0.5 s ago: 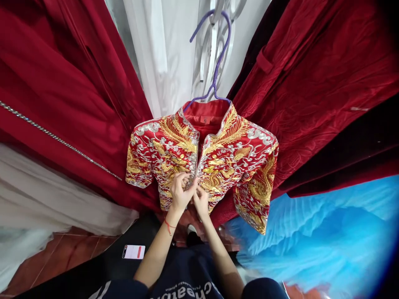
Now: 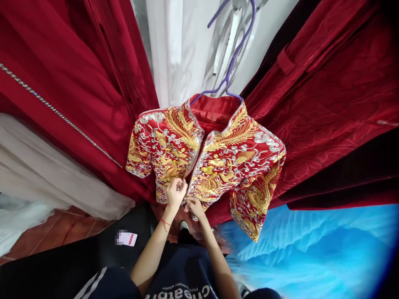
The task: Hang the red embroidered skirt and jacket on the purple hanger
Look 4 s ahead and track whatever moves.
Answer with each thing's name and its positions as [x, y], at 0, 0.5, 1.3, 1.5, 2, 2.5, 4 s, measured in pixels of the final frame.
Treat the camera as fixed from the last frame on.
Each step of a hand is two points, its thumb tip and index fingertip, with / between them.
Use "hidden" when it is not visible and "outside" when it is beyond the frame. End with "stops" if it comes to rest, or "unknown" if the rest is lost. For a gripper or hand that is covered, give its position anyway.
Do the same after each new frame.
red and gold embroidered jacket: [204, 162] [211, 159] [221, 155] [221, 156] [234, 155] [248, 154] [284, 232]
red embroidered skirt: [176, 172] [176, 172] [176, 172] [176, 172] [176, 172] [176, 172] [188, 177]
left hand: [184, 180]/[182, 184] [148, 176]/[145, 180] [132, 131]/[129, 127] [143, 134]/[130, 118] [131, 118]/[132, 119] [150, 142]/[151, 134] [150, 117]/[145, 118]
right hand: [185, 196]/[184, 205] [195, 203]/[193, 207] [211, 163]/[227, 156] [224, 162]/[245, 158] [206, 161]/[243, 157] [233, 156]/[285, 147] [379, 238]/[363, 258]

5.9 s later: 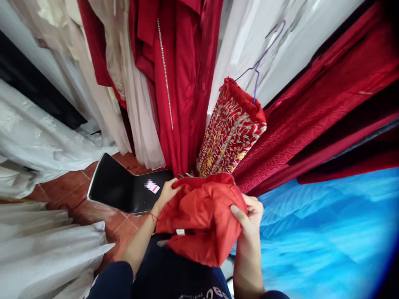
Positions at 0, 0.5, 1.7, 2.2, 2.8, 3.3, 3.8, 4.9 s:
red and gold embroidered jacket: [201, 214] [202, 212] [167, 186] [101, 170] [110, 172] [106, 173] [109, 167] [109, 167]
right hand: [230, 202]/[232, 208] [262, 213]/[238, 209] [158, 194]/[161, 187] [90, 169]/[84, 159] [103, 187]/[97, 176] [102, 188]/[97, 177] [160, 161]/[158, 162] [241, 137]/[237, 135]

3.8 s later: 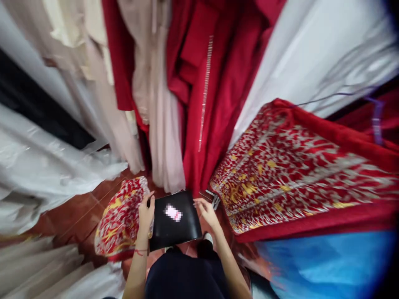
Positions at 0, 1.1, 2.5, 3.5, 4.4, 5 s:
red embroidered skirt: [293, 174] [293, 174] [288, 169] [305, 166] [302, 166] [293, 164]
left hand: [153, 196]/[155, 192] [281, 143]/[270, 135] [239, 128]/[239, 128] [289, 120]/[286, 124] [274, 125]/[275, 127] [248, 125]/[242, 124]
right hand: [198, 201]/[193, 200] [320, 178]/[312, 174] [359, 158]/[356, 160] [295, 129]/[291, 121] [307, 133]/[301, 136] [349, 145]/[343, 147]

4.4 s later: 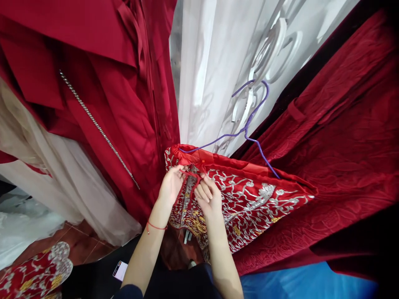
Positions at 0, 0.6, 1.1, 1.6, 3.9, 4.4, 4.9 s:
red embroidered skirt: [228, 199] [219, 199] [230, 204] [228, 203] stops
left hand: [180, 165]/[183, 167] [157, 166]/[155, 165] [195, 159]/[198, 147] [192, 160]/[190, 161] [182, 162]/[189, 161] [182, 162]/[186, 160] [189, 161]/[172, 145]
right hand: [205, 176]/[202, 178] [240, 189]/[238, 190] [193, 176]/[192, 165] [197, 170]/[193, 167] unknown

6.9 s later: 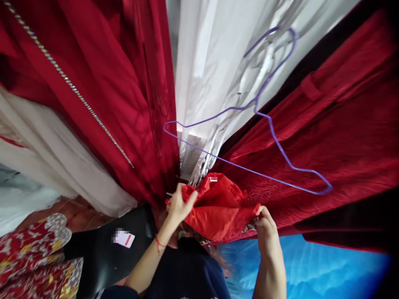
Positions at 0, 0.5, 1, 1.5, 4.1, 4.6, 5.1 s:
red embroidered skirt: [215, 208] [192, 219] [174, 268] outside [67, 256] [65, 256] [68, 275]
left hand: [195, 191]/[189, 189] [199, 231]/[183, 219] outside outside [92, 275]/[95, 273] [106, 275]/[103, 279] [120, 263]/[116, 268]
right hand: [250, 210]/[253, 212] [203, 209]/[209, 205] [185, 227]/[189, 218] [119, 275]/[135, 265] unknown

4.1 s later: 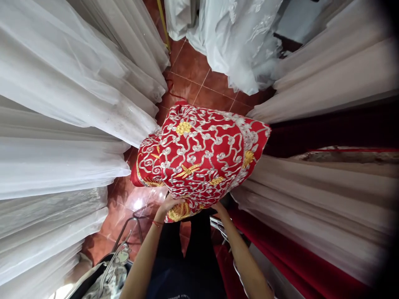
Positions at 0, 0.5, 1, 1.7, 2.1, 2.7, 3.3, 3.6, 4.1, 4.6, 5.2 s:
red embroidered skirt: [203, 156] [202, 153] [187, 163] [188, 160] [193, 156] [205, 191] [195, 168] [194, 165] [193, 174] [193, 197] [191, 194]
left hand: [187, 200]/[186, 192] [184, 212]/[180, 201] [191, 228]/[186, 214] [200, 223]/[194, 216] unknown

